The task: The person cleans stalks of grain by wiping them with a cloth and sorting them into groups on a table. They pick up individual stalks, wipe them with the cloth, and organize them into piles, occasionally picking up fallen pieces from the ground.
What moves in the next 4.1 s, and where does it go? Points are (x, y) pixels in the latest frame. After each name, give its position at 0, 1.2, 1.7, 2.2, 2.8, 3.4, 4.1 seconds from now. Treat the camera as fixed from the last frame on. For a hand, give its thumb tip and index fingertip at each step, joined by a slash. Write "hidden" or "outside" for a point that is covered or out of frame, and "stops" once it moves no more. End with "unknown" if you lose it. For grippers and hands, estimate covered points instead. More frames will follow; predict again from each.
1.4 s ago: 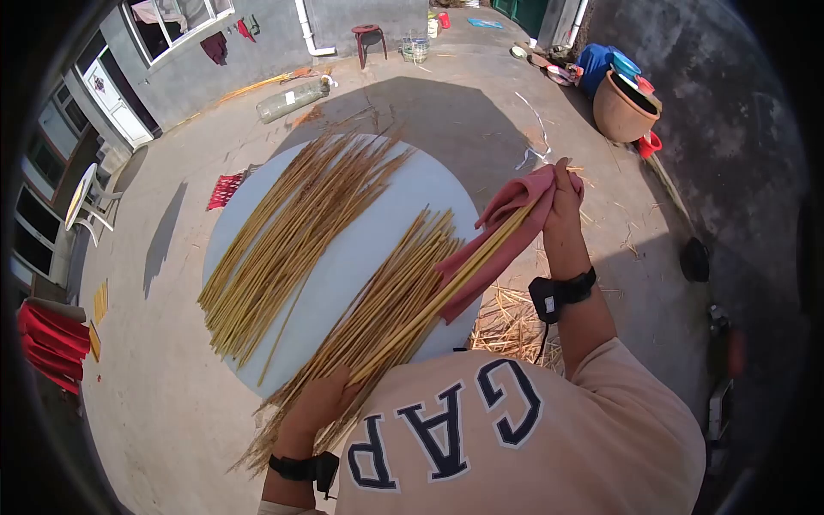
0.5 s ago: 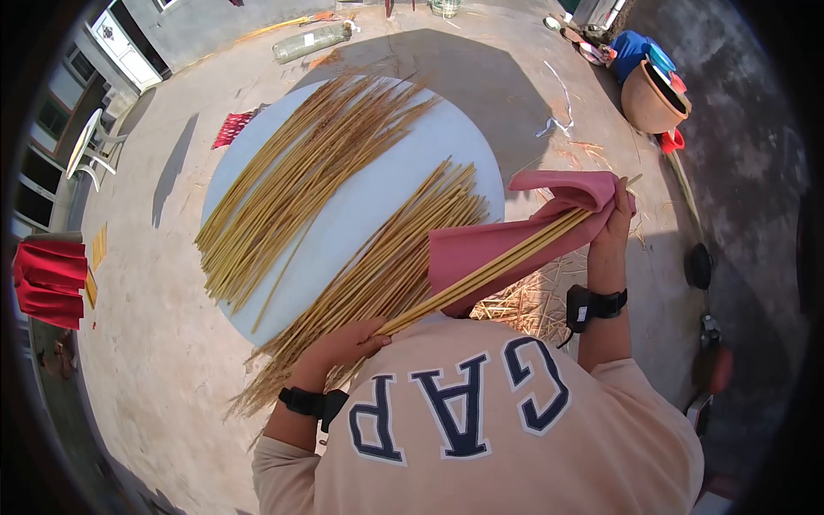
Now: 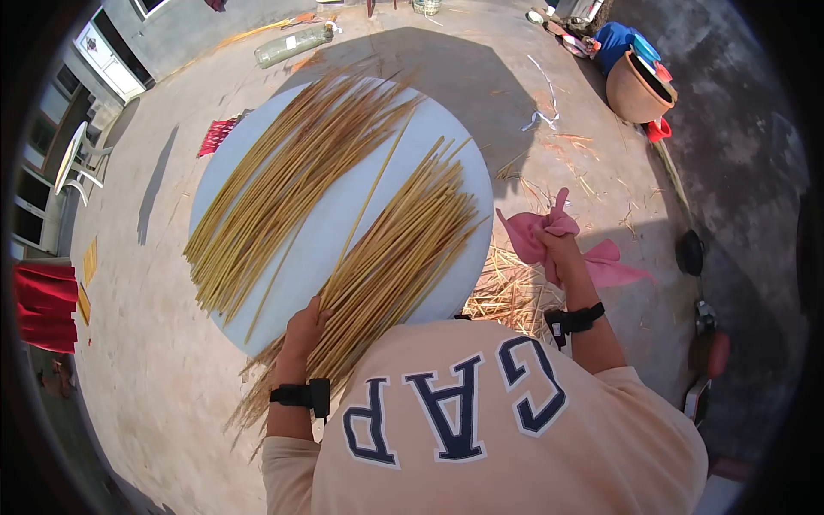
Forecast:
pink cloth: (551, 245) (468, 266) (470, 267) (466, 269) (467, 268) (543, 216) (601, 221)
small bunch of grain stalks: hidden hidden (295, 225) (289, 209) (296, 194) (522, 175) (483, 193)
left hand: (328, 310)/(318, 305) (315, 284)/(292, 263) (272, 277)/(270, 268) (263, 258)/(255, 258) (267, 263)/(267, 271) (445, 226)/(432, 229) (388, 267)/(377, 256)
right hand: (539, 229)/(541, 224) (458, 297)/(462, 278) (458, 295)/(466, 279) (455, 297)/(457, 273) (457, 292)/(462, 273) (573, 224)/(549, 196) (657, 172)/(646, 148)

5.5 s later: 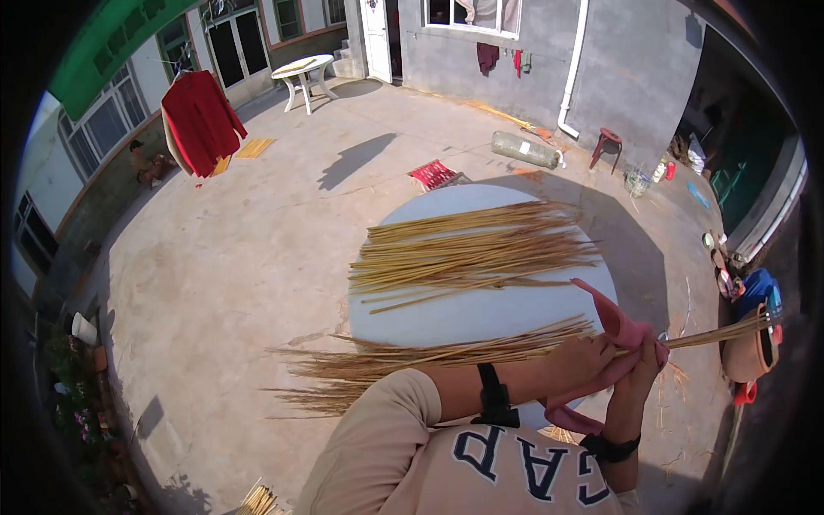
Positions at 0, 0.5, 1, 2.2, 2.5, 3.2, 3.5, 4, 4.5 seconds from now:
pink cloth: (624, 337) (689, 356) (713, 395) (602, 410) (636, 411) (660, 393) (686, 411) (703, 411) (668, 408)
small bunch of grain stalks: (669, 342) (660, 322) (723, 392) (567, 400) (578, 395) (708, 399) (675, 407) (595, 311) (629, 393)
left hand: (599, 360)/(609, 337) (541, 353)/(538, 343) (556, 358)/(573, 325) (506, 386)/(505, 374) (469, 373)/(462, 365) (626, 394)/(612, 400) (584, 391)/(570, 392) (501, 347)/(492, 348) (552, 389)/(549, 381)
right hand: (652, 328)/(649, 324) (714, 356)/(706, 335) (756, 397)/(748, 394) (582, 414)/(581, 414) (630, 411)/(634, 403) (654, 397)/(660, 384) (723, 404)/(719, 400) (723, 410)/(715, 398) (716, 403)/(710, 398)

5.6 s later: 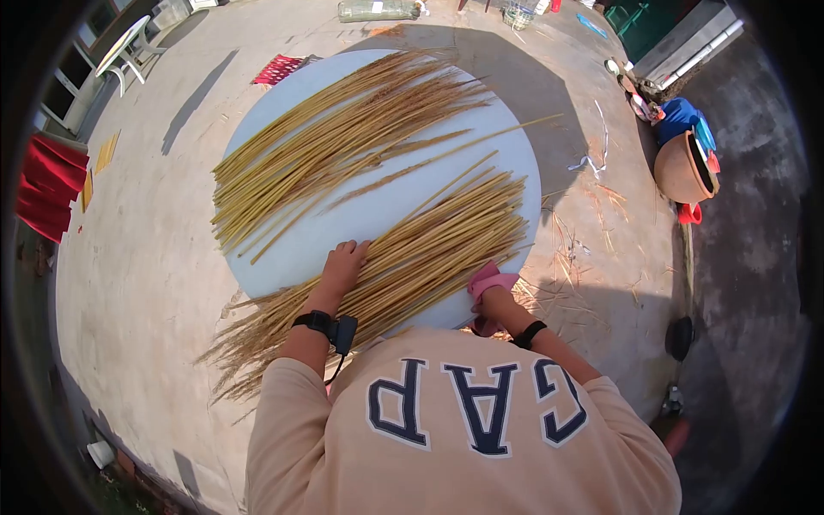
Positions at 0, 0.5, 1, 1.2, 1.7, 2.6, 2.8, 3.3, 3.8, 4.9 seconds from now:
pink cloth: (489, 282) (489, 284) (489, 285) (490, 285) (524, 297) (623, 290) (597, 289) (499, 299) (500, 358) (507, 393)
small bunch of grain stalks: (393, 236) (395, 216) (395, 216) (395, 216) (395, 216) (395, 216) (395, 216) (352, 238) (383, 227) hidden
single grain stalk: (438, 157) (438, 157) (453, 164) (456, 154) (496, 236) (363, 299) (368, 283) hidden hidden hidden
left hand: (362, 259)/(366, 241) (361, 217)/(358, 199) (355, 198)/(355, 193) (350, 204)/(349, 199) (368, 293)/(371, 285) (247, 345)/(250, 339) (248, 341)/(250, 333) (288, 286)/(287, 272) (342, 252)/(336, 229) (465, 316)/(479, 298)
right hand: (472, 309)/(480, 297) (472, 310)/(480, 301) (475, 309)/(479, 299) (474, 310)/(479, 299) (543, 279)/(536, 265) (664, 280)/(650, 271) (641, 265)/(627, 262) (497, 290)/(496, 272) (499, 351)/(506, 336) (494, 396)/(496, 403)

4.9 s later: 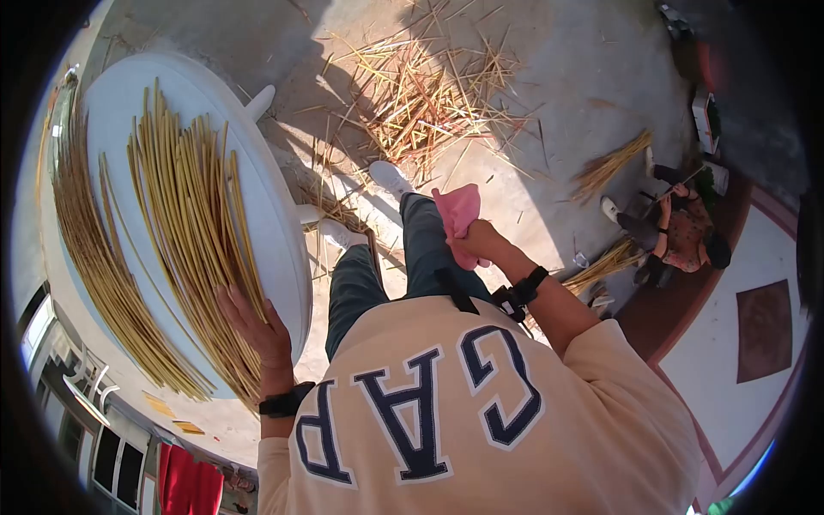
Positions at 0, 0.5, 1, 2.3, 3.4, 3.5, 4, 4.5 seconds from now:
pink cloth: (458, 219) (427, 223) (441, 230) (347, 142) (421, 311) (465, 289) hidden hidden
left hand: (273, 295)/(251, 277) (371, 178)/(360, 168) (364, 239)/(356, 232) (318, 349)/(297, 332) (481, 329)/(482, 329) (524, 301)/(527, 301) (451, 206)/(456, 208) (437, 182)/(442, 183)
right hand: (445, 245)/(460, 240) (426, 253)/(425, 235) (433, 257)/(436, 233) (367, 180)/(363, 152) (370, 221)/(359, 215) (356, 182)/(346, 177) (318, 109)/(311, 104) (310, 140)/(300, 138)

